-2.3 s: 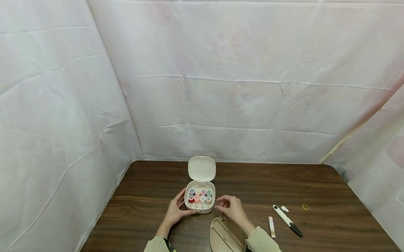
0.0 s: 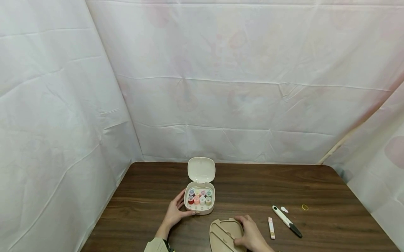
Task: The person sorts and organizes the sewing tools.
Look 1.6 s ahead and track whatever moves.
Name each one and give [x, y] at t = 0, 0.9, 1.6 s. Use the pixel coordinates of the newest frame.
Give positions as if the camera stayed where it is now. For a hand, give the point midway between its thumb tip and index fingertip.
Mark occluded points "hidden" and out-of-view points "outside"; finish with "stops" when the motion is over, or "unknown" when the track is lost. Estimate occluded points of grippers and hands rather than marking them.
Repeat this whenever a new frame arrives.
beige divider tray: [227, 237] [223, 231] [210, 212]
right hand: [235, 233] [231, 226] [220, 207]

